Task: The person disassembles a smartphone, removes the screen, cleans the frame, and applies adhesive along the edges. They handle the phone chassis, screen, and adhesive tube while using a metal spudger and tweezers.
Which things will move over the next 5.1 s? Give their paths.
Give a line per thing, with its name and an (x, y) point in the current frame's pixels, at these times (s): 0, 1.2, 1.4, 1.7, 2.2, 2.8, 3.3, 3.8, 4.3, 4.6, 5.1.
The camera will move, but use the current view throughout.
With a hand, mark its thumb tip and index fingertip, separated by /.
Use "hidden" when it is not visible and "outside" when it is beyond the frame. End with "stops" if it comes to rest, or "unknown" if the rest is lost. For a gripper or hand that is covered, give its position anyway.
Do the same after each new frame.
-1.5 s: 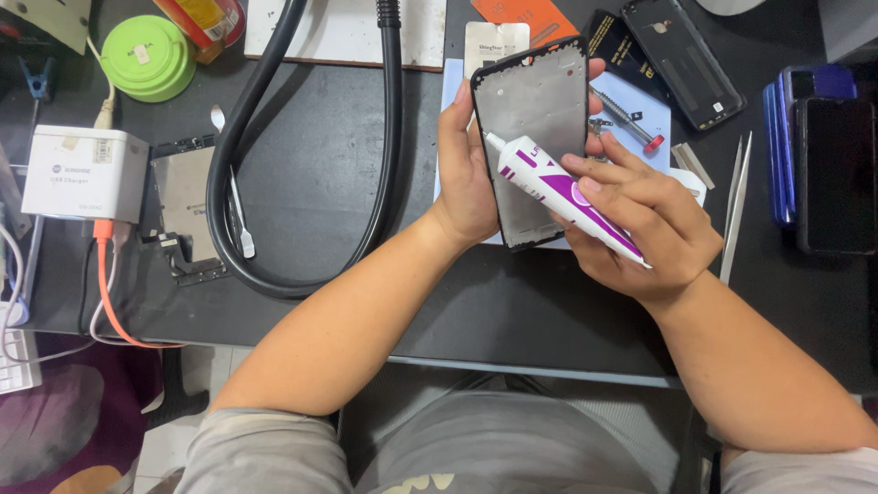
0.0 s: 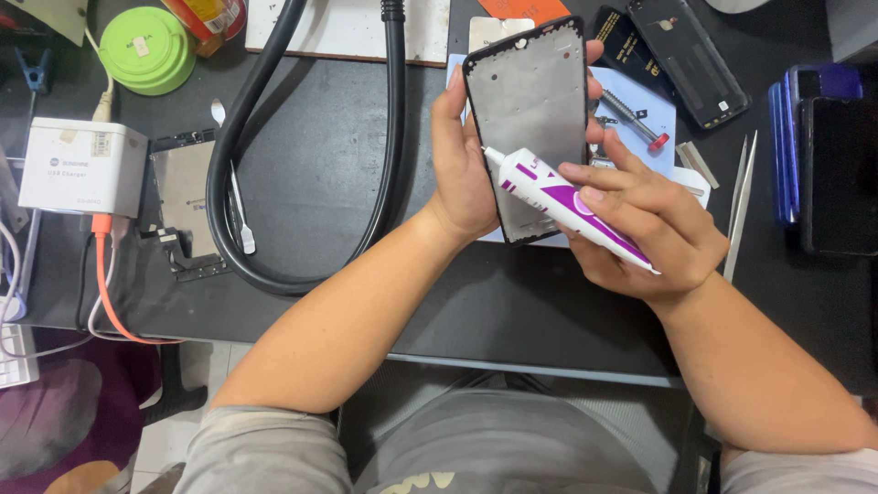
black phone chassis with grey metal plate: (534, 129) (527, 124) (526, 122) (521, 118) (516, 113) (511, 111) (506, 106) (502, 104) (497, 102) (494, 101) (488, 99)
white and purple adhesive tube: (568, 207) (566, 208) (565, 208) (563, 208) (562, 211) (561, 214) (558, 214) (557, 217) stops
left hand: (452, 66)/(577, 56) (443, 60)/(575, 52) (439, 55)/(570, 46) (433, 55)/(567, 44) (430, 51)/(559, 37) (426, 48)/(554, 33) (420, 48)/(541, 36) (416, 47)/(538, 39) (409, 42)/(536, 42) (406, 41)/(531, 39) (398, 40)/(526, 35)
right hand: (554, 205)/(579, 193) (553, 208)/(575, 196) (552, 207)/(575, 194) (551, 208)/(571, 197) (549, 210)/(571, 196) (548, 215)/(566, 200) (550, 216)/(565, 201) (549, 215)/(563, 203) stops

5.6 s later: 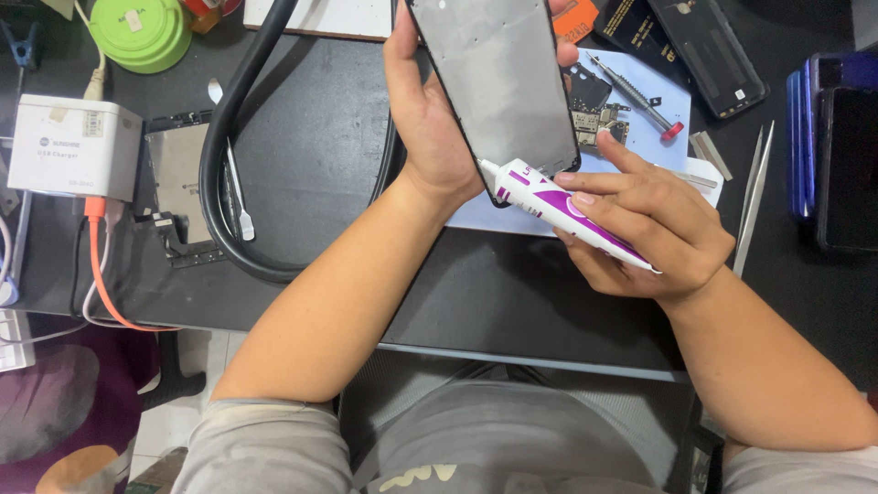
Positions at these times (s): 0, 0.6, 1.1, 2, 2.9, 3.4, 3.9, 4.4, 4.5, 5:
black phone chassis with grey metal plate: (492, 74) (487, 70) (479, 62) (490, 73) (533, 95) (538, 100) (537, 102) (540, 105) stops
white and purple adhesive tube: (564, 213) (563, 215) (562, 218) (698, 119) (609, 194) (602, 195) (595, 196) (592, 201) stops
left hand: (392, 15)/(542, 11) (387, 13)/(534, 21) (378, 12)/(521, 11) (405, 2)/(536, 5) (472, 16)/(590, 23) (480, 16)/(596, 36) (483, 19)/(598, 39) (486, 23)/(598, 41) (486, 24)/(596, 42) (490, 29)/(596, 51)
right hand: (555, 212)/(571, 198) (555, 214)/(570, 203) (553, 217)/(570, 206) (679, 152)/(704, 113) (601, 205)/(608, 166) (595, 204)/(599, 168) (586, 206)/(590, 172) (582, 210)/(587, 179) stops

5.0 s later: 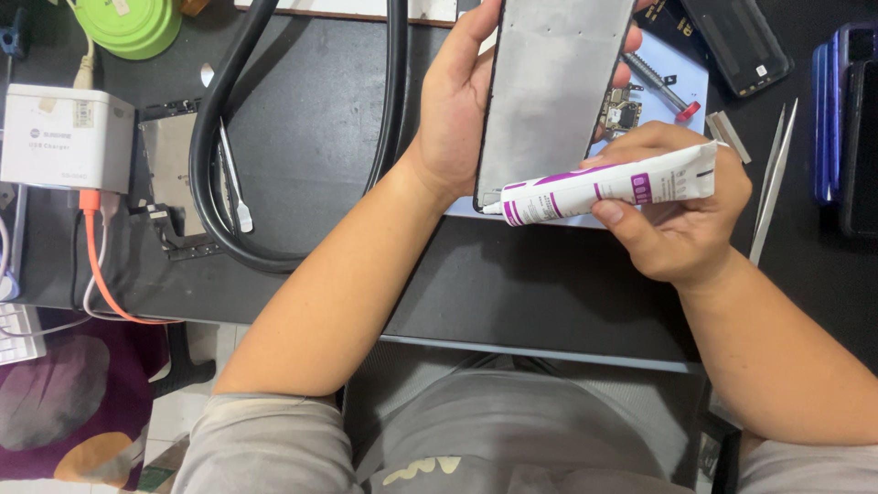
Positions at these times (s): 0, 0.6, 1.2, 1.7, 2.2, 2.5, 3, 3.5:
white and purple adhesive tube: (605, 188) (616, 185) (631, 181) (629, 178) (644, 172) (653, 170) (663, 169) (675, 166)
right hand: (595, 199)/(596, 164) (610, 194)/(609, 162) (626, 188)/(624, 160) (623, 184)/(623, 155) (639, 177)/(638, 152) (649, 175)/(645, 150) (658, 175)/(656, 147) (669, 172)/(667, 145)

